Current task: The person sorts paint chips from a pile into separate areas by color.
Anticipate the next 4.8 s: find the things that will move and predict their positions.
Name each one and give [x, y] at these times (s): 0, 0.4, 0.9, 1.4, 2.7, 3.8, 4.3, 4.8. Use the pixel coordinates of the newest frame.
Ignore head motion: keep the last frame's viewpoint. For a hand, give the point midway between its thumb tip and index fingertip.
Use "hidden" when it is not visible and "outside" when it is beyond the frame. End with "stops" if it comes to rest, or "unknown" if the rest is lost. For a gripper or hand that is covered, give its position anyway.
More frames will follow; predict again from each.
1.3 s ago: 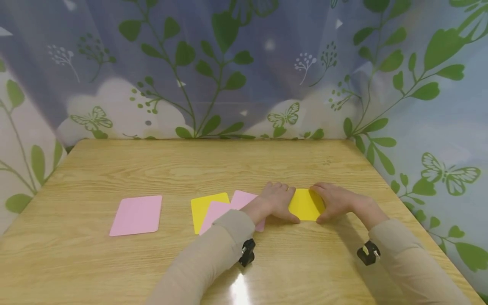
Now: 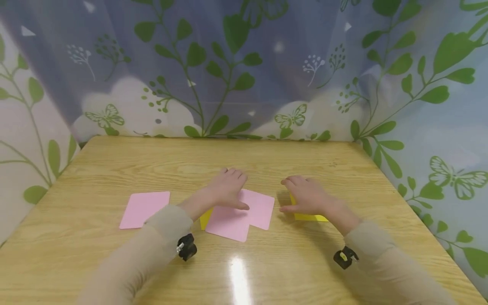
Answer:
pink paint chip: [230, 220] [230, 220] [228, 219] [226, 215] [223, 212] stops
left hand: [248, 191] [232, 204] [225, 215] stops
right hand: [279, 193] [259, 202] [239, 219] [240, 218] [237, 212] stops

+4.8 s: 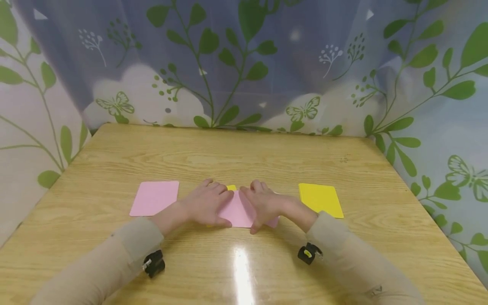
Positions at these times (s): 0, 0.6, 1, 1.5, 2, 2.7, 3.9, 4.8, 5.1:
pink paint chip: [236, 208] [236, 210] [235, 210] [236, 209] [236, 212] [239, 209] [234, 204] [180, 192] [157, 196]
left hand: [233, 206] [233, 206] [234, 206] [233, 206] [233, 207] [236, 206] [233, 201] [182, 191] [162, 193]
right hand: [245, 206] [244, 207] [244, 207] [243, 207] [243, 199] [247, 188] [238, 204] [191, 193] [169, 196]

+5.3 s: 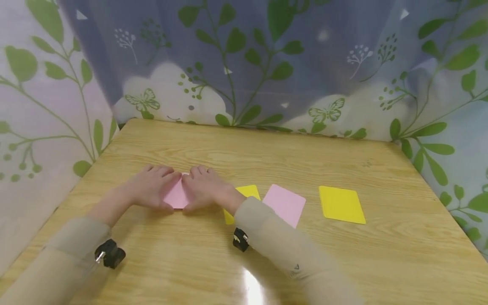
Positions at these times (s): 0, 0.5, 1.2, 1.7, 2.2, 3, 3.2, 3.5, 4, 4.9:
pink paint chip: [283, 205] [283, 205] [283, 205] [297, 208] [301, 206] [299, 200] stops
left hand: [181, 189] [181, 190] [222, 187] [268, 194] [280, 199] stops
right hand: [186, 192] [184, 192] [244, 181] [287, 201] [295, 202] stops

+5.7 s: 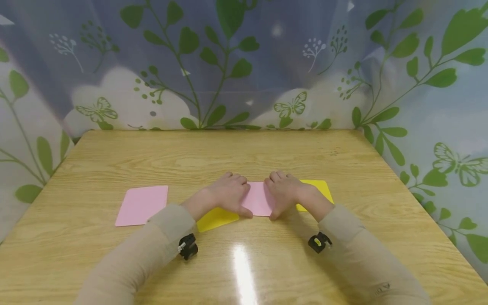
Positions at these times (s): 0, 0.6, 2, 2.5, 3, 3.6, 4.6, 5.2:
pink paint chip: [258, 199] [256, 191] [159, 195] [137, 203] [133, 207] [133, 209] [135, 207] [140, 208]
left hand: [250, 199] [249, 191] [164, 194] [143, 199] [141, 202] [142, 203] [146, 201] [150, 195]
right hand: [267, 198] [264, 188] [183, 192] [163, 199] [159, 204] [158, 204] [158, 204] [161, 198]

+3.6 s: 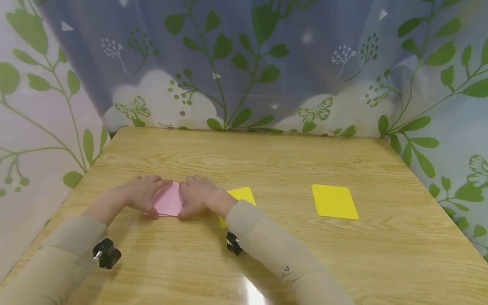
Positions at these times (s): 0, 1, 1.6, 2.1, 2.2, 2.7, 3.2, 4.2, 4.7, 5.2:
left hand: [170, 196] [173, 195] [177, 189] [203, 182] [209, 185] [232, 203] [236, 205] stops
right hand: [184, 199] [184, 199] [187, 193] [217, 184] [222, 186] [247, 200] stops

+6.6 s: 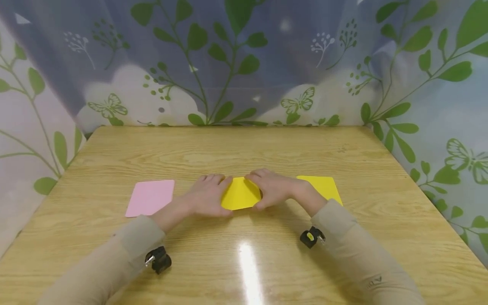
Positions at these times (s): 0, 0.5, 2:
yellow paint chip: [241, 193] [247, 193] [322, 189]
left hand: [234, 192] [240, 191] [311, 188]
right hand: [249, 190] [256, 189] [326, 188]

